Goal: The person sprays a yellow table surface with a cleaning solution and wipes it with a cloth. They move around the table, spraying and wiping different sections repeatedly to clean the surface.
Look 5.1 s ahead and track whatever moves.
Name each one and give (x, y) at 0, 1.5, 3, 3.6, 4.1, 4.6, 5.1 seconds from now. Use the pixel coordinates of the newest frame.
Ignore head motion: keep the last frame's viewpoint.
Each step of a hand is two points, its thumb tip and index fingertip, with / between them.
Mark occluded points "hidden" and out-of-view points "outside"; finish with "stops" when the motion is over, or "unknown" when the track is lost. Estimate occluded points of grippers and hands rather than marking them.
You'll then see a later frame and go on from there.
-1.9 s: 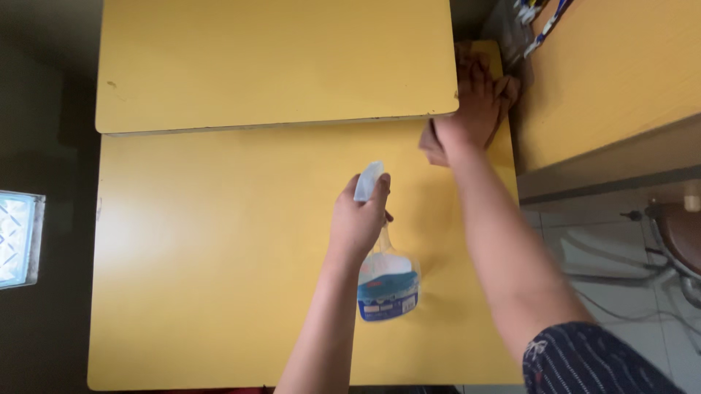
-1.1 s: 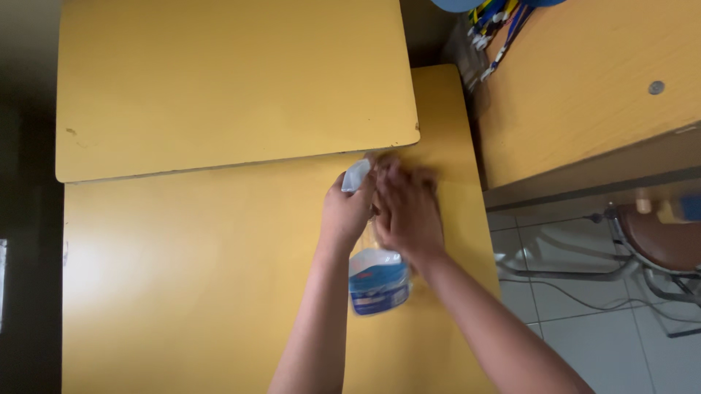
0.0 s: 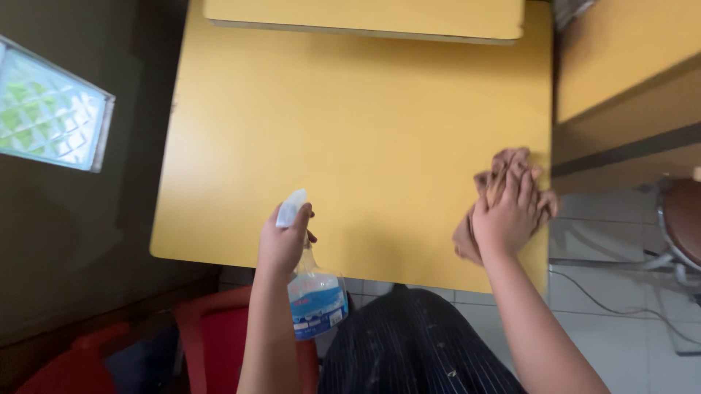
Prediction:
clear spray bottle with blue label: (312, 280) (178, 368) (230, 332) (168, 248) (124, 251) (176, 235) (193, 215)
brown cloth: (504, 205) (294, 362) (383, 226) (396, 170) (177, 176) (456, 119) (366, 149)
left hand: (308, 203)/(308, 206) (158, 291)/(167, 287) (224, 261)/(227, 260) (162, 182)/(168, 184) (106, 193)/(119, 197) (174, 170)/(183, 173) (194, 152)/(202, 157)
right hand: (484, 190)/(511, 170) (242, 348)/(228, 338) (355, 216)/(357, 193) (378, 152)/(403, 126) (157, 173)/(150, 150) (440, 92)/(451, 76) (394, 138)/(398, 121)

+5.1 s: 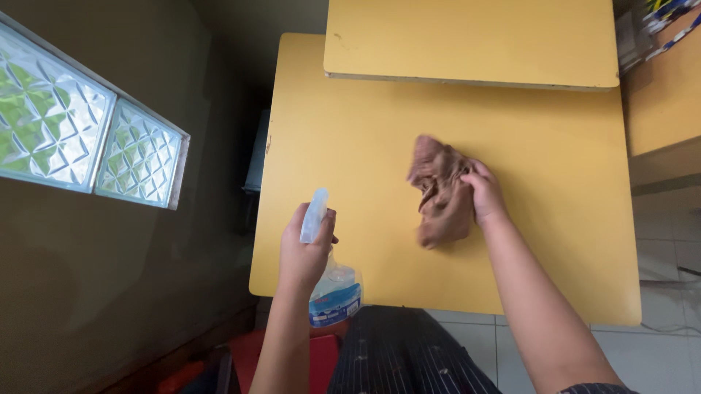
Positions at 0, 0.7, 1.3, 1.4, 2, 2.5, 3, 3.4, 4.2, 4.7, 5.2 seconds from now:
clear spray bottle with blue label: (331, 274) (312, 260) (293, 238) (294, 235) (316, 224) (330, 217) (334, 214) (300, 231) (290, 249) (303, 259) (378, 271)
brown cloth: (441, 192) (502, 150) (346, 215) (392, 191) (414, 162) (412, 171) (414, 170) (453, 160) (530, 179) (306, 210) (606, 315)
left hand: (334, 215)/(332, 216) (317, 203)/(316, 205) (289, 185)/(291, 187) (291, 185)/(294, 189) (312, 174)/(314, 180) (332, 164)/(330, 169) (336, 160)/(334, 165) (295, 177)/(296, 181) (284, 194)/(287, 196) (298, 202)/(298, 202) (398, 207)/(389, 206)
right hand: (473, 184)/(473, 167) (495, 133)/(507, 117) (338, 210)/(325, 192) (381, 178)/(374, 161) (404, 149)/(403, 143) (406, 160)/(394, 141) (412, 161)/(399, 146) (445, 145)/(456, 121) (530, 163)/(539, 148) (295, 196)/(294, 178) (648, 287)/(650, 282)

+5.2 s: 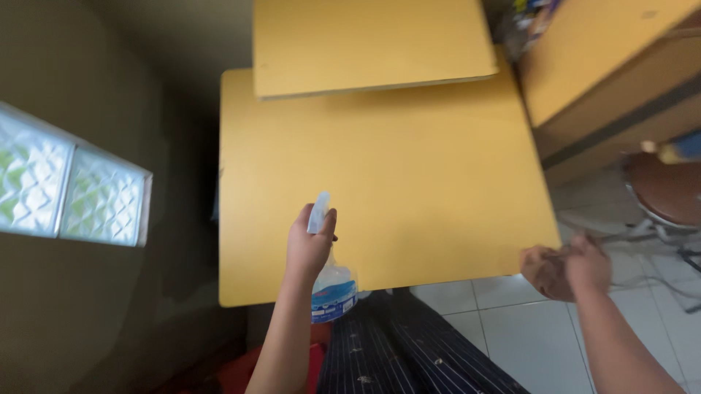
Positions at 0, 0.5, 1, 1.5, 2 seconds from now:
clear spray bottle with blue label: (331, 271) (554, 274) outside outside outside
brown cloth: (553, 270) (683, 295) outside outside outside
left hand: (336, 212)/(331, 213) (603, 237)/(571, 221) outside outside outside
right hand: (578, 237)/(582, 233) outside outside outside outside

